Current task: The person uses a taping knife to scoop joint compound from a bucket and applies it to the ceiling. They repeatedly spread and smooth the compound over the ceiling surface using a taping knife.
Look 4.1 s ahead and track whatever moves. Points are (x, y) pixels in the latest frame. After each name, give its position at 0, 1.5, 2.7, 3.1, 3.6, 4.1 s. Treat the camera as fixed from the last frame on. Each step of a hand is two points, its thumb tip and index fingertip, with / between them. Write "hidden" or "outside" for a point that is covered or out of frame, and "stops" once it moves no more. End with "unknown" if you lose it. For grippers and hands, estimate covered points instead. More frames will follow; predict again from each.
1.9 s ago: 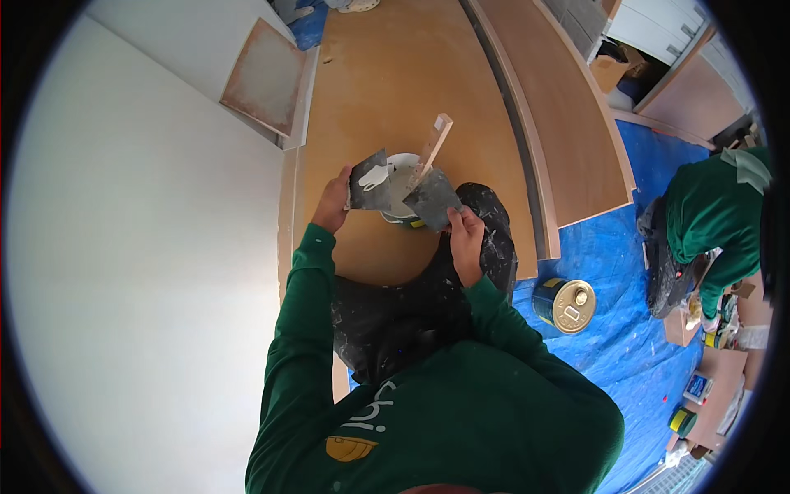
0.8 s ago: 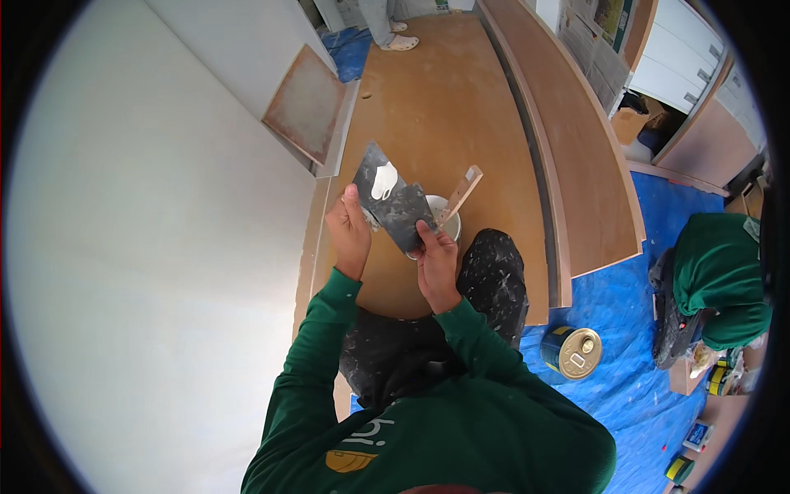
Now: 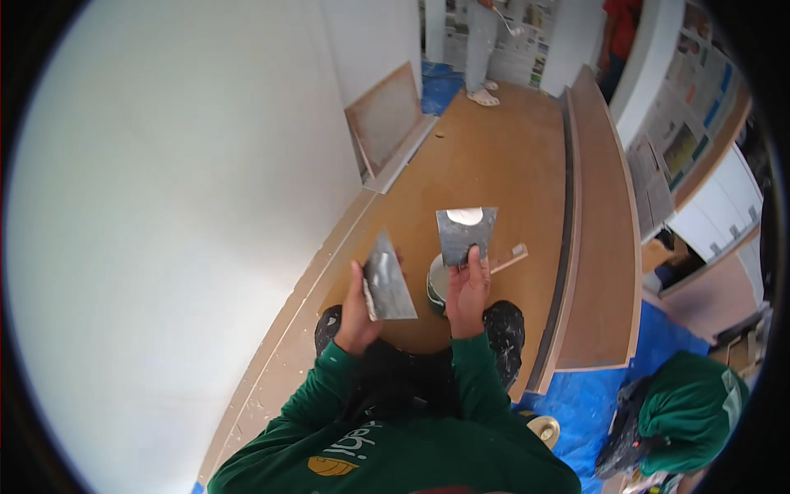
wide steel taping blade with crusted grip: (388, 283) (492, 273) (451, 226) (544, 50) hidden hidden
smaller dark steel taping blade: (465, 235) (343, 243) (407, 195) (449, 45) hidden hidden
left hand: (351, 262)/(389, 250) (320, 249)/(329, 236) (363, 196)/(387, 183) (397, 12)/(434, 45) unknown
right hand: (478, 251)/(473, 241) (513, 287)/(506, 277) (477, 224)/(472, 219) (590, 59)/(570, 53) unknown

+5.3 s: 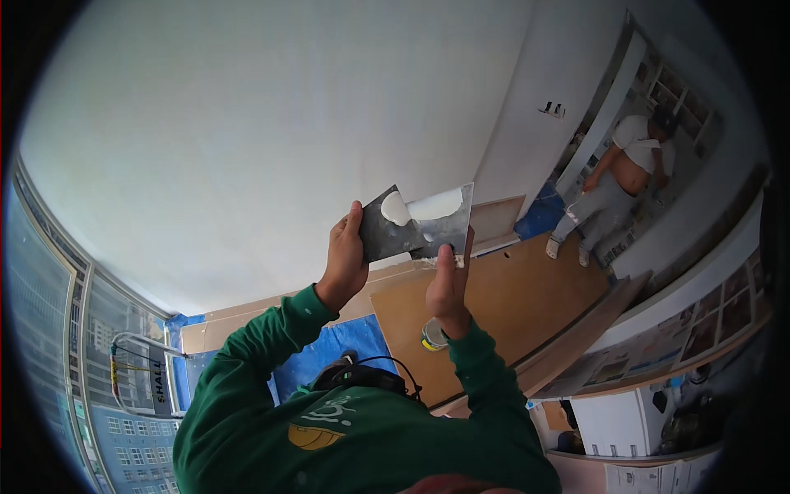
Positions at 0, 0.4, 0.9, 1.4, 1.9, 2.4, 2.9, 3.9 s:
wide steel taping blade with crusted grip: (442, 222) (425, 241) (478, 282) (478, 265) (519, 242) (536, 167) (518, 128) (518, 92)
smaller dark steel taping blade: (388, 226) (353, 195) (311, 194) (318, 196) (420, 170) (472, 131) (447, 124) (488, 90)
left hand: (355, 202)/(379, 211) (323, 174)/(342, 183) (289, 177)/(306, 182) (299, 179)/(316, 187) (403, 152)/(416, 160) (452, 117)/(464, 120) (422, 117)/(433, 116) (501, 112)/(492, 93)
right hand: (446, 246)/(446, 215) (432, 246)/(432, 234) (487, 288)/(491, 285) (488, 272)/(492, 269) (532, 246)/(532, 242) (547, 167)/(541, 162) (530, 122)/(524, 120) (519, 80)/(512, 83)

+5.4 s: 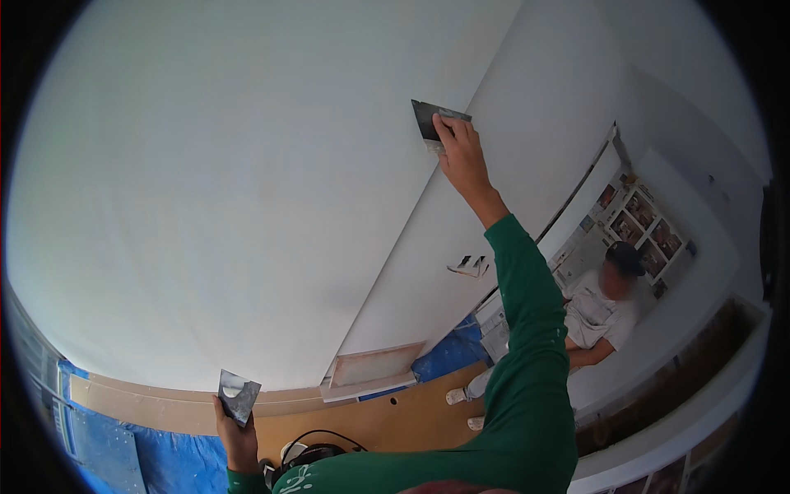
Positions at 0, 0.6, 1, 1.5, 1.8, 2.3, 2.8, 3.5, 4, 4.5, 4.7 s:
wide steel taping blade with crusted grip: (434, 122) (487, 25) (428, 147) (377, 240) (379, 275) (327, 329) (320, 376) (520, 35) (497, 58) (502, 40) (475, 89)
smaller dark steel taping blade: (237, 395) (236, 397) (234, 392) (236, 394) (285, 351) (290, 369) (278, 366) (217, 401) (217, 407) (211, 406) (211, 402)
left hand: (212, 397)/(224, 387) (209, 398)/(221, 388) (206, 391)/(222, 383) (207, 388)/(225, 380) (252, 337)/(279, 333) (245, 349)/(280, 346) (291, 421)/(278, 376) (190, 407)/(202, 391) (191, 411)/(203, 397) (187, 410)/(196, 396) (187, 405)/(197, 393)
right hand: (452, 138)/(445, 111) (503, 44)/(490, 18) (437, 173)/(431, 138) (381, 261)/(378, 232) (386, 291)/(378, 266) (343, 347)/(322, 331) (338, 349)/(322, 353) (528, 45)/(524, 33) (506, 77)/(497, 53) (516, 51)/(504, 29) (491, 110)/(481, 82)

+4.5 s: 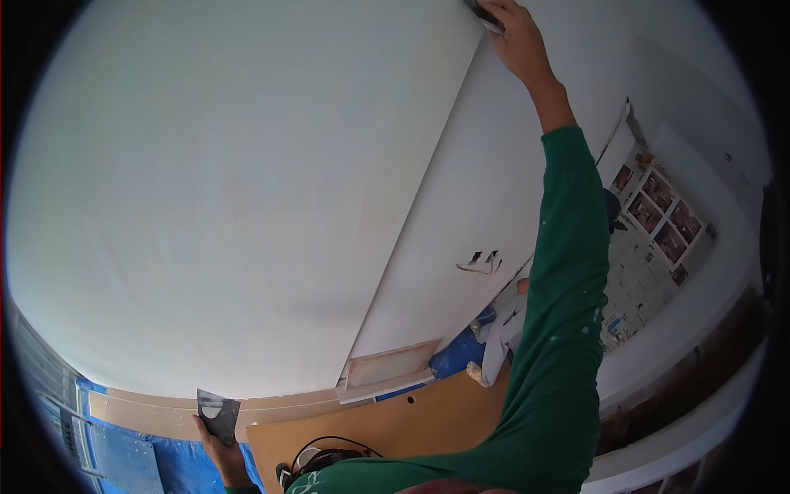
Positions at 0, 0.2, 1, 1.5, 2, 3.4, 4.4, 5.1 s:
wide steel taping blade with crusted grip: (484, 12) (461, 69) (396, 224) (391, 294) (384, 253) (369, 230) (407, 216) (265, 371)
smaller dark steel taping blade: (217, 415) (217, 411) (220, 409) (317, 335) (297, 368) (205, 422) (223, 445) (231, 429)
left hand: (193, 419)/(203, 405) (193, 415)/(203, 403) (195, 408)/(209, 399) (286, 316)/(314, 316) (251, 346)/(288, 339) (175, 416)/(191, 408) (194, 441)/(210, 432) (180, 423)/(211, 409)
right hand: (501, 23)/(484, 1) (481, 90)/(466, 60) (400, 245)/(394, 214) (396, 303)/(389, 281) (410, 271)/(379, 253) (375, 250)/(365, 220) (414, 218)/(410, 224) (290, 372)/(256, 380)

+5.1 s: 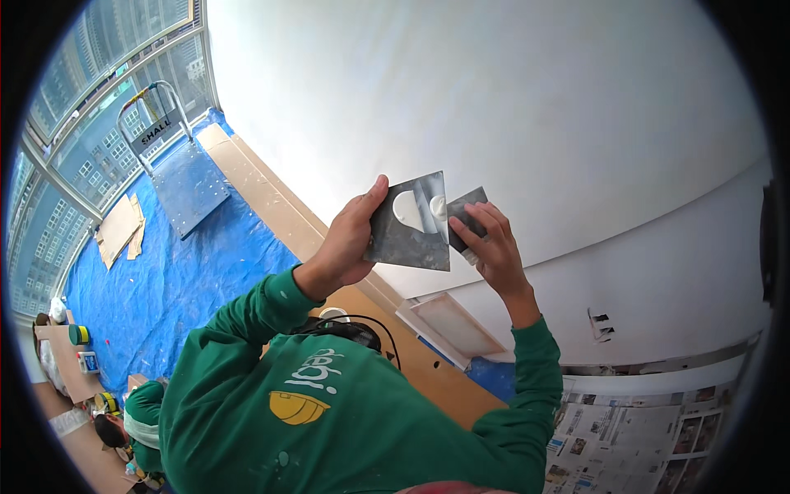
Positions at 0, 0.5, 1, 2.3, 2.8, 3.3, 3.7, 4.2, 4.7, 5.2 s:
wide steel taping blade with crusted grip: (467, 219) (450, 221) (515, 250) (694, 170) hidden (731, 119) (668, 164) (587, 211) (553, 227) (526, 240)
smaller dark steel taping blade: (410, 222) (422, 183) (427, 234) (423, 221) (311, 223) (322, 198) (328, 184) (336, 186) (460, 215) (467, 230)
left hand: (376, 177)/(409, 196) (393, 178)/(414, 193) (400, 191)/(432, 221) (403, 238)/(425, 220) (301, 221)/(305, 219) (311, 195)/(316, 194) (320, 178)/(325, 177) (325, 180)/(332, 180) (450, 177)/(470, 199) (459, 187)/(475, 211)
right hand: (477, 238)/(460, 216) (468, 232)/(467, 223) (506, 273)/(521, 257) (708, 183)/(704, 170) unknown

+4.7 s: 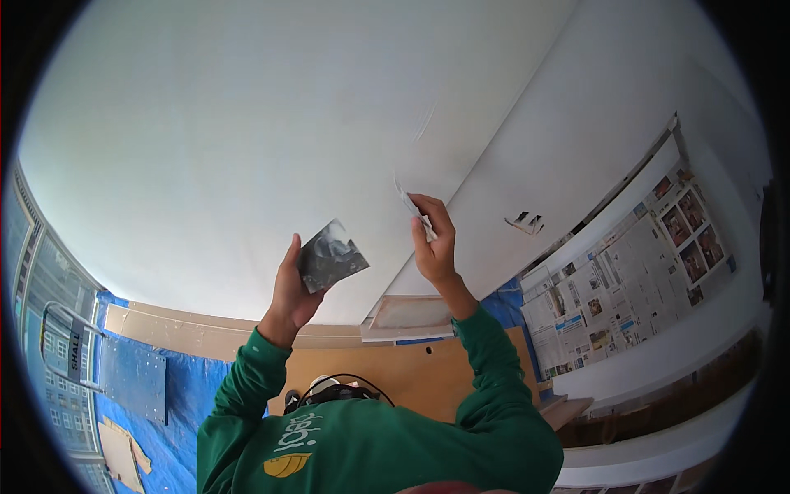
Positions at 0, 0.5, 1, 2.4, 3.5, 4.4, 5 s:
wide steel taping blade with crusted grip: (411, 205) (395, 236) (367, 281) outside (371, 186) (356, 276) outside
smaller dark steel taping blade: (331, 257) (341, 274) (312, 242) (232, 320) (286, 267) (315, 252) (248, 310)
left hand: (298, 236)/(328, 237) (307, 248)/(335, 252) (317, 288)/(316, 256) (227, 328)/(227, 318) (251, 253)/(277, 252) (315, 318)/(315, 264) (244, 327)/(242, 312)
right hand: (415, 220)/(411, 199) (411, 251)/(390, 237) (390, 252)/(371, 256) (501, 20)/outside (377, 203)/(370, 182) (386, 252)/(361, 252) outside

